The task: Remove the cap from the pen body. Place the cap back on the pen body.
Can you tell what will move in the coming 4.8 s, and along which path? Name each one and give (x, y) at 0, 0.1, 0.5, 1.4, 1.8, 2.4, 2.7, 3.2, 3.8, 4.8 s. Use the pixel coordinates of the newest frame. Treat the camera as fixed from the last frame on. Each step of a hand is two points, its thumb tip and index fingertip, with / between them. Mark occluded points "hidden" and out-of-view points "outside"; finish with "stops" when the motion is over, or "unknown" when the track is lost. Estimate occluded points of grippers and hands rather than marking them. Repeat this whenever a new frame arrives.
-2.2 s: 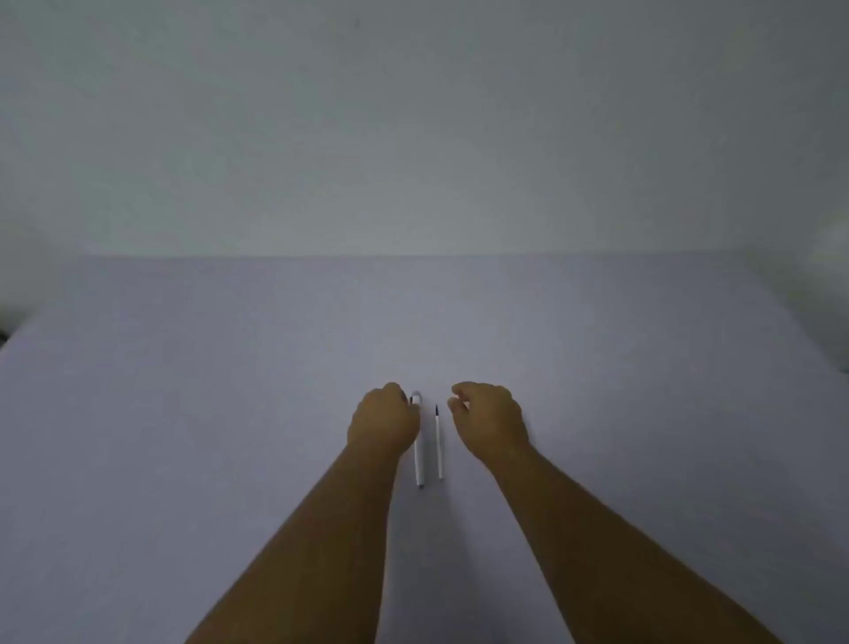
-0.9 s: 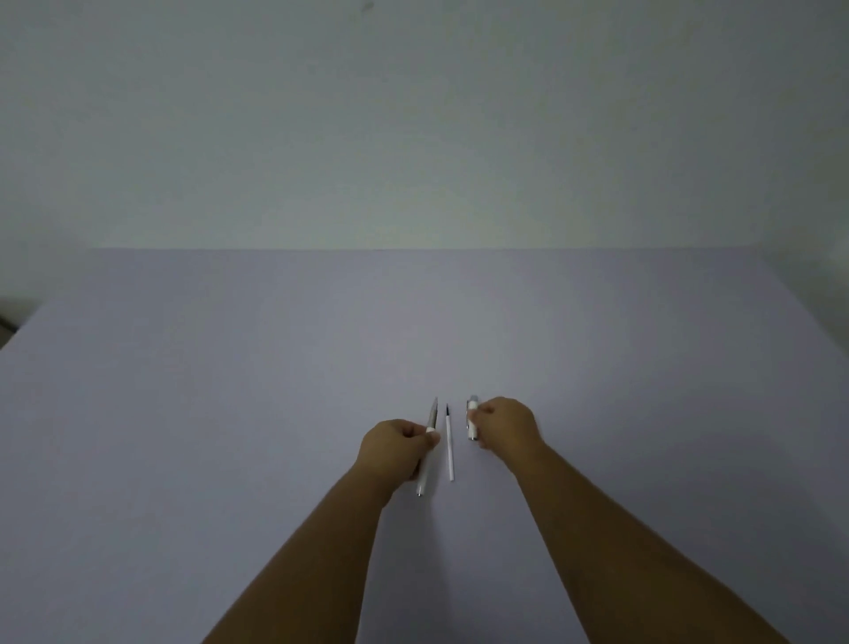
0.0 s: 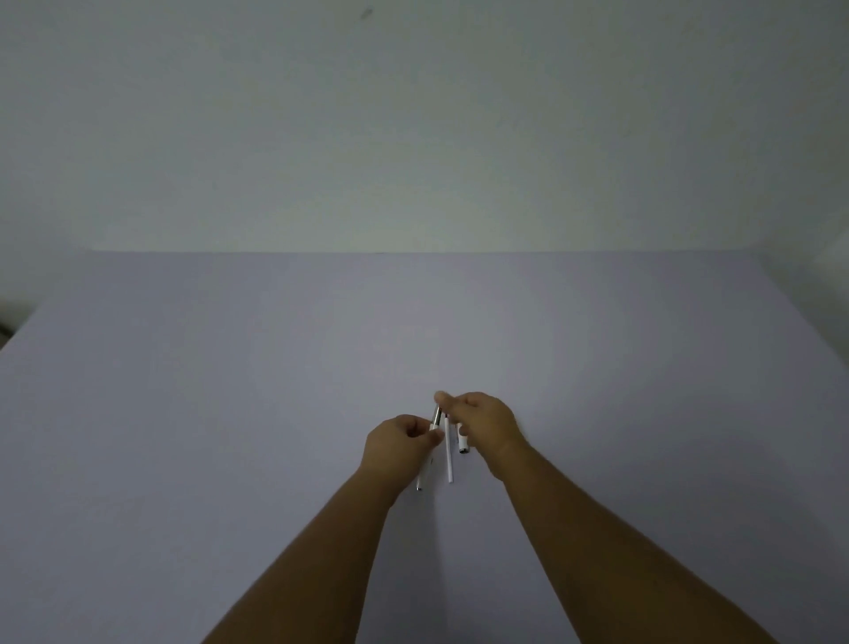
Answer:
white pen barrel: (427, 458) (430, 457) (435, 456) (435, 459) (434, 463) (432, 461) (435, 456) (442, 450) (440, 454) (437, 460)
silver pen tip section: (438, 413) (444, 408) (451, 407) (454, 408) (452, 409) (449, 406) (452, 400) (460, 389) (483, 354) (477, 432)
left hand: (437, 427)/(436, 434) (443, 424)/(438, 434) (447, 421)/(449, 438) (449, 423)/(449, 440) (448, 427)/(448, 446) (445, 426)/(446, 443) (447, 421)/(450, 437) (452, 419)/(458, 429) (448, 421)/(453, 418) (439, 427)/(439, 424)
right hand: (438, 391)/(446, 413) (430, 401)/(444, 417) (438, 401)/(445, 410) (437, 397)/(448, 407) (440, 409)/(439, 406) (441, 405)/(440, 395) (443, 399)/(442, 393) (463, 389)/(442, 374) (486, 353)/(482, 336) (476, 425)/(480, 441)

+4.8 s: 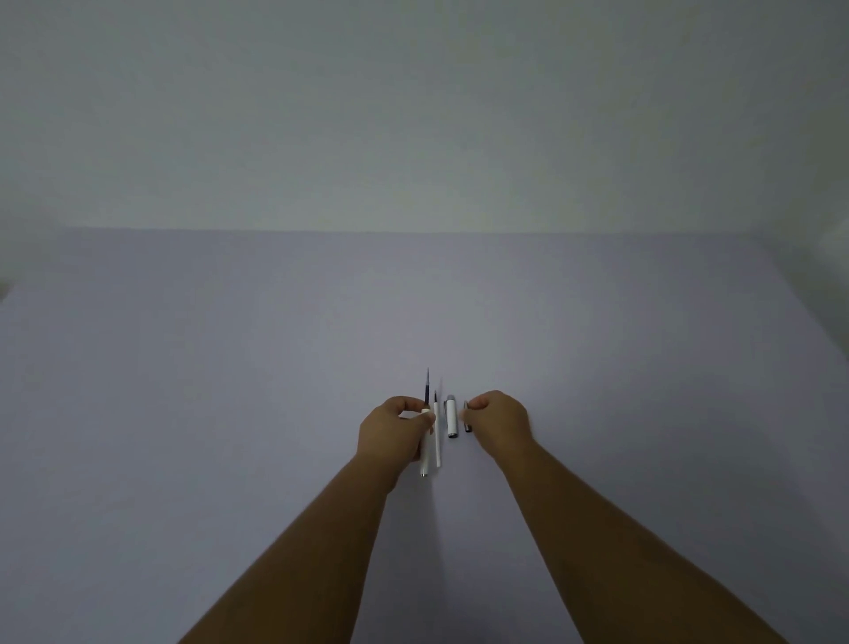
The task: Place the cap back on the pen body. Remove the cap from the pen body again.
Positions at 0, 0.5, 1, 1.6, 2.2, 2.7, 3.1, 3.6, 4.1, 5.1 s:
white pen barrel: (426, 445) (427, 442) (439, 442) (419, 446) (406, 448) (390, 451) (387, 452) (410, 423) (433, 414) (407, 429)
white ink refill: (438, 432) (438, 432) (438, 432) (438, 432) (438, 432) (435, 451) (422, 421) (438, 380) (442, 402) (417, 401)
clear refill with dark tip: (427, 390) (430, 389) (455, 385) (483, 418) (505, 440) stops
left hand: (427, 412)/(428, 409) (431, 409)/(430, 407) (447, 411)/(449, 406) (425, 415)/(421, 408) (412, 423)/(408, 415) (395, 424)/(389, 417) (398, 425)/(394, 417) (415, 424)/(416, 416) (437, 413)/(436, 404) (415, 421)/(417, 408)
right hand: (467, 410)/(469, 427) (467, 386)/(467, 400) (448, 383)/(450, 391) (474, 398)/(487, 413) (462, 388)/(463, 394) (441, 403)/(441, 401) (423, 391)/(427, 407) (459, 357)/(453, 367) (446, 382)/(445, 388) (466, 403)/(473, 413)

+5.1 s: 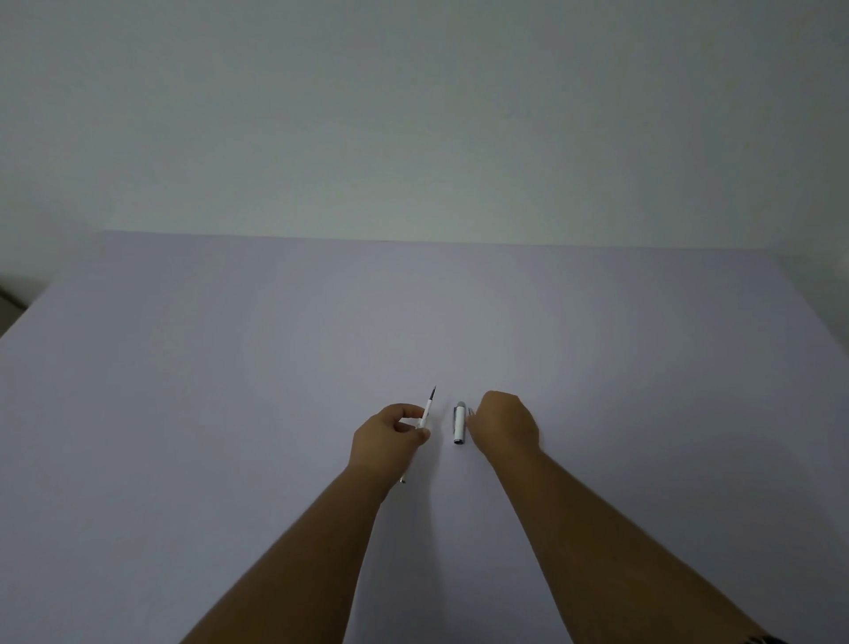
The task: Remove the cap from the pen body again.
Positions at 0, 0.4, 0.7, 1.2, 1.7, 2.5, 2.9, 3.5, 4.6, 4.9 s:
white pen barrel: (418, 433) (426, 424) (436, 421) (447, 418) (452, 412) (472, 378) (484, 374) (484, 364) stops
silver pen tip section: (471, 416) (471, 376) (459, 380) (460, 400) (466, 392) (492, 360) (508, 353) (509, 343) stops
white ink refill: (428, 405) (438, 403) (446, 405) hidden hidden hidden hidden hidden hidden hidden
left hand: (426, 425)/(428, 412) (431, 420)/(433, 408) (440, 418)/(443, 405) (448, 420)/(449, 413) (455, 412)/(454, 405) (474, 379)/(466, 370) (486, 373)/(474, 363) (486, 364)/(474, 354) (497, 365)/(486, 355) (493, 367)/(487, 362)
right hand: (476, 409)/(483, 420) (475, 371)/(467, 380) (463, 365)/(461, 369) (447, 388)/(462, 401) (457, 382)/(462, 391) (479, 356)/(479, 362) (485, 351)/(493, 370) (491, 340)/(507, 363) (498, 344)/(500, 355) (502, 341)/(497, 351)

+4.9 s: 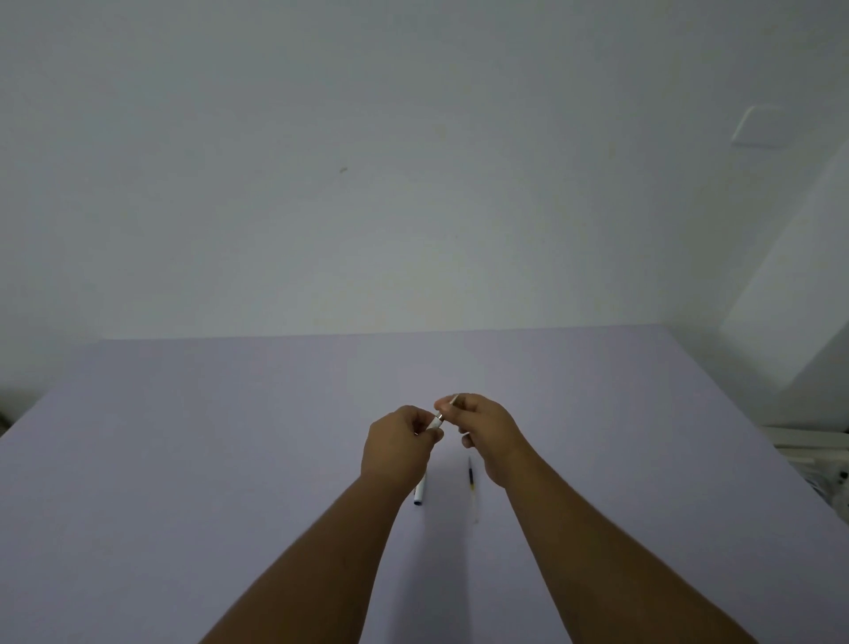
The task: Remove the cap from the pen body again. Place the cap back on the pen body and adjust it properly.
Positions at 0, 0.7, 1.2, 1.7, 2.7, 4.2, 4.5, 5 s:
white pen barrel: (434, 425) (428, 427) (408, 441) (374, 471) (412, 470) (413, 473) (414, 472) (416, 509)
white pen cap: (419, 491) (419, 491) (419, 491) (415, 483) (430, 435) (429, 448) (429, 448) (423, 458)
silver pen tip section: (448, 406) (440, 411) (418, 423) (382, 451) (420, 459) hidden hidden hidden
left hand: (435, 424)/(432, 421) (428, 424)/(422, 421) (411, 440)/(407, 439) (379, 469)/(377, 471) (415, 474)/(413, 473) (417, 477)/(415, 475) (418, 475)/(416, 474) (427, 486)/(422, 487)
right hand: (439, 402)/(436, 410) (430, 401)/(431, 414) (428, 404)/(428, 419) (418, 474)/(428, 469) (428, 432)/(424, 429) (431, 433)/(422, 447) (431, 432)/(419, 447) (478, 474)/(475, 475)

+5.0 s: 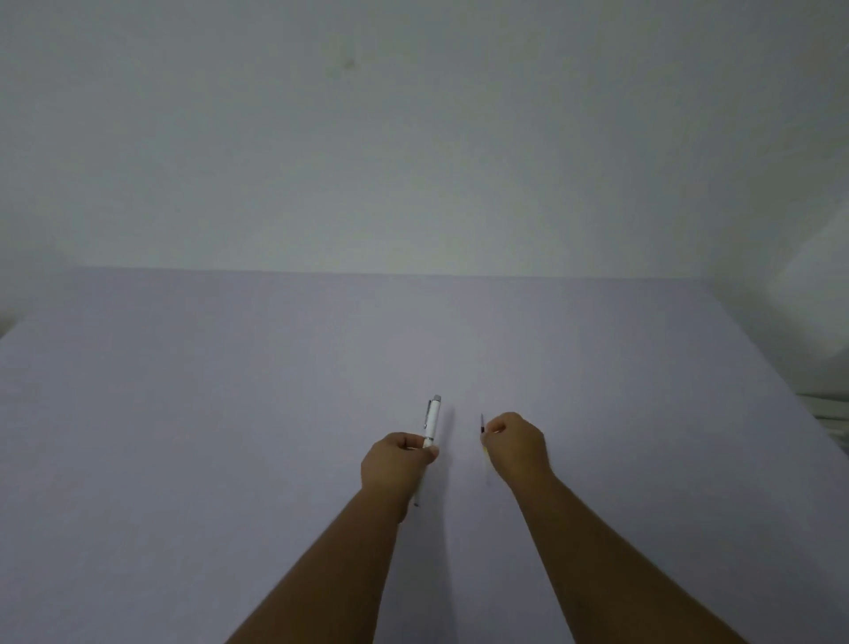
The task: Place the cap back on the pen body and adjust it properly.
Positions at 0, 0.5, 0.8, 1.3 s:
clear refill with dark tip: (483, 440) (465, 437) (457, 438) (454, 439)
right hand: (491, 433)/(487, 434) (473, 452)/(465, 447) (465, 453)/(459, 449) (459, 454)/(457, 451)

